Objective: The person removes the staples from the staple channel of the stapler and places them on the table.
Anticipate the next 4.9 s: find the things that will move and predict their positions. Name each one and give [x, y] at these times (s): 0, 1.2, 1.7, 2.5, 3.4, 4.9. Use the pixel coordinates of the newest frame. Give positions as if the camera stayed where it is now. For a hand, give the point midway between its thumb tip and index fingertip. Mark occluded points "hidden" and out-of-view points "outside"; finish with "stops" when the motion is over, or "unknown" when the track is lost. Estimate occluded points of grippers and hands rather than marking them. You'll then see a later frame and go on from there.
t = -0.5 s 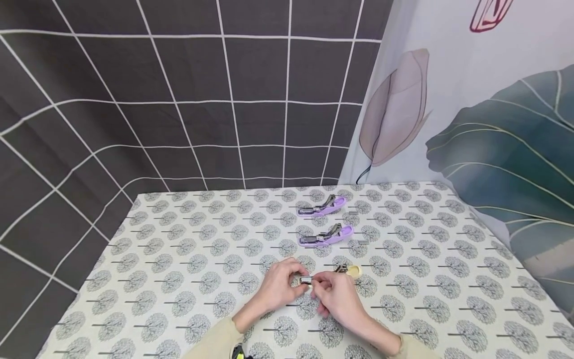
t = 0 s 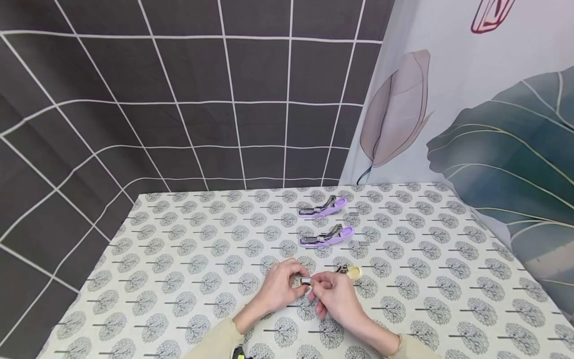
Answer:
silver strip of staples: [307, 280] [307, 278] [312, 272] [332, 266] [370, 266] [374, 280]
right hand: [313, 284] [312, 280] [319, 276] [341, 269] [381, 264] [382, 281]

